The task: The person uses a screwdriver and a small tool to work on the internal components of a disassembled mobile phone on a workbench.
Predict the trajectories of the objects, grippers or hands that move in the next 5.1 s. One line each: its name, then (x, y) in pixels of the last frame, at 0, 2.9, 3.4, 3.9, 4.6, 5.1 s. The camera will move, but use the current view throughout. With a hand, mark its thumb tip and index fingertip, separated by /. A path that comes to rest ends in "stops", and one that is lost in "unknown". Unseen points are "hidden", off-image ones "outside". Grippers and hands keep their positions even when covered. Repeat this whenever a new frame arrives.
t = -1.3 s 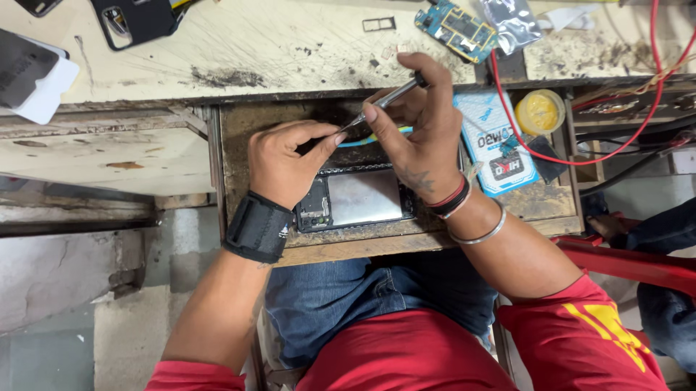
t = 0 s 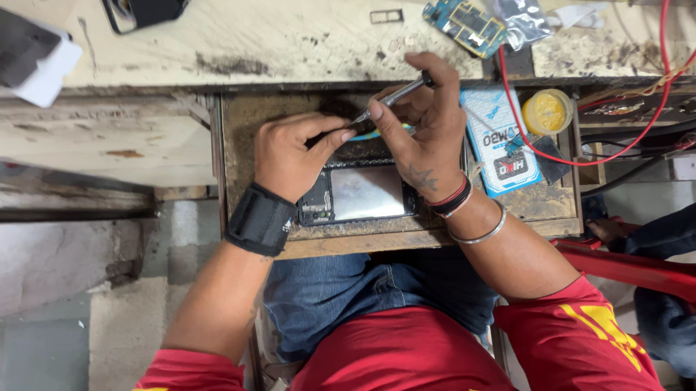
silver precision screwdriver: (388, 100) (276, 213) (287, 199) (290, 203) (313, 99) (330, 24)
right hand: (373, 104)/(415, 62) (279, 212)/(273, 200) (283, 212)/(279, 180) (287, 217)/(268, 191) outside (344, 4)/outside

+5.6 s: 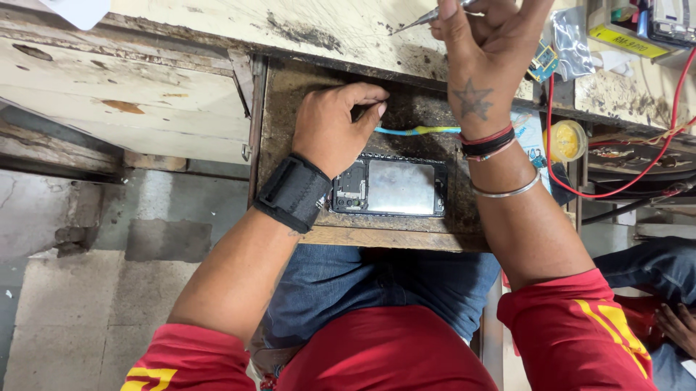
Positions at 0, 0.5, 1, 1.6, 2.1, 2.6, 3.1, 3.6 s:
silver precision screwdriver: (440, 12) (453, 6) (467, 7) (458, 88) (455, 97) (450, 111) stops
left hand: (381, 108)/(381, 96) (381, 108)/(381, 96) (384, 110)/(381, 96) (397, 124)/(393, 101) (400, 118)/(396, 108) (398, 126)/(389, 117) (393, 130)/(387, 119) (393, 125)/(389, 113)
right hand: (448, 8)/outside (446, 7)/outside (452, 5)/outside (440, 90)/(500, 56) (441, 99)/(496, 57) (436, 112)/(494, 70) (436, 114)/(493, 74) (433, 111)/(488, 70)

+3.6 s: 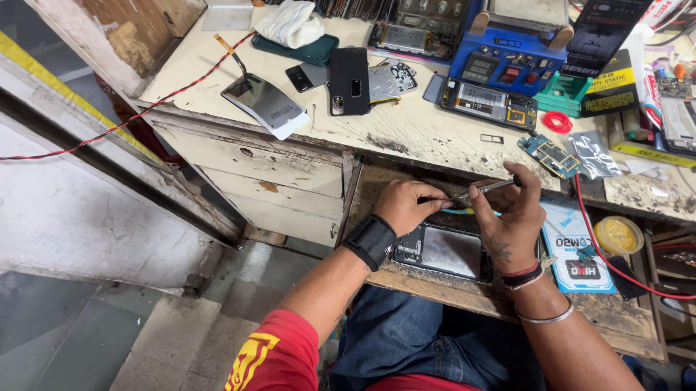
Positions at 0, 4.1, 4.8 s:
silver precision screwdriver: (485, 188) (407, 237) (403, 237)
right hand: (473, 190)/(509, 163) (402, 252)/(403, 226) (403, 246)/(399, 230)

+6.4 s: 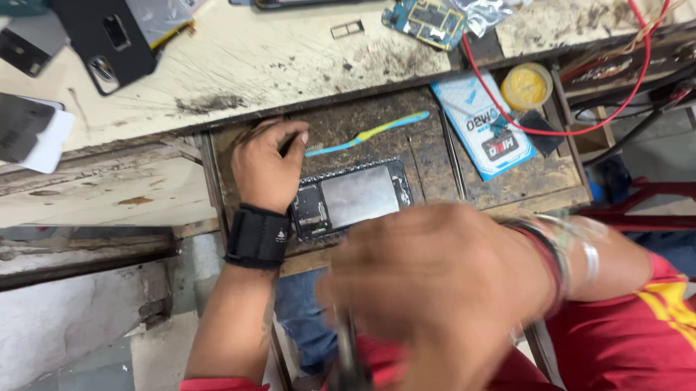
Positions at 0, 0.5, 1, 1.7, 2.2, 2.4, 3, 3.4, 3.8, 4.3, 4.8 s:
silver precision screwdriver: (347, 350) (463, 361) (302, 40) (294, 35) (348, 40) (360, 84) (357, 100) (355, 105) (354, 107) (342, 116) (330, 140)
left hand: (303, 134)/(301, 126) (299, 133)/(296, 124) (300, 133)/(297, 125) (301, 133)/(299, 124) (314, 133)/(299, 117) (323, 143)/(303, 112) (324, 142)/(316, 136) (325, 143)/(316, 139) (325, 141)/(316, 137) (314, 134)/(310, 127) (290, 127)/(285, 127)
right hand: (372, 364)/(339, 293) (469, 313)/(445, 285) (324, 9)/(326, 22) (299, 16)/(307, 19) (328, 46)/outside (344, 90)/(380, 48) (343, 110)/(374, 71) (341, 113)/(371, 75) (340, 113)/(372, 73) (357, 120)/(380, 82) (320, 154)/(350, 99)

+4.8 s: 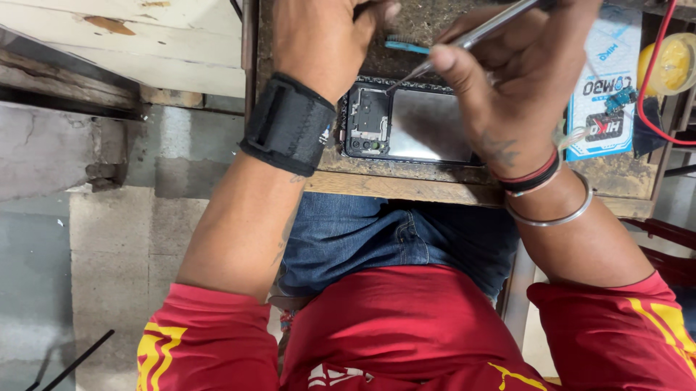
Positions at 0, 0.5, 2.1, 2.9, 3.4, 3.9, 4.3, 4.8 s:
silver precision screwdriver: (468, 40) (412, 46) (374, 65) (369, 70) (372, 71) (455, 24) outside outside
left hand: (394, 2)/outside (383, 8)/(381, 6) (381, 2)/(366, 15) (376, 12)/(367, 9) (377, 16)/(365, 12) (396, 18)/(387, 9) (414, 37)/(389, 19) (416, 41)/(388, 19)
right hand: (438, 56)/outside (375, 68)/outside (353, 94)/(356, 53) (351, 98)/(359, 46) (348, 94)/(359, 46) (416, 39)/outside (460, 7)/outside (455, 5)/outside

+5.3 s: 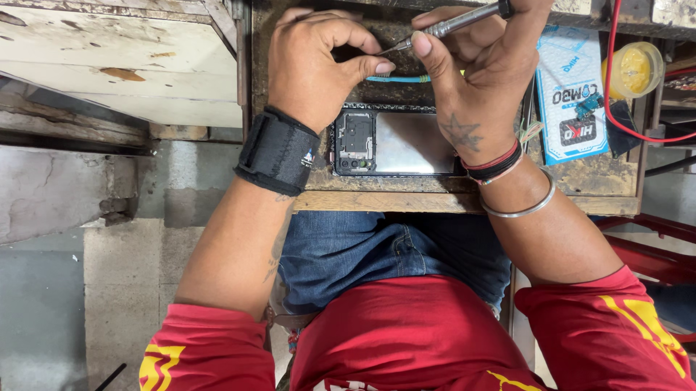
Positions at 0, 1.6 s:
silver precision screwdriver: (444, 28) (377, 70)
left hand: (391, 67)/(369, 49) (360, 37)/(356, 21)
right hand: (416, 36)/outside (354, 91)/(383, 30)

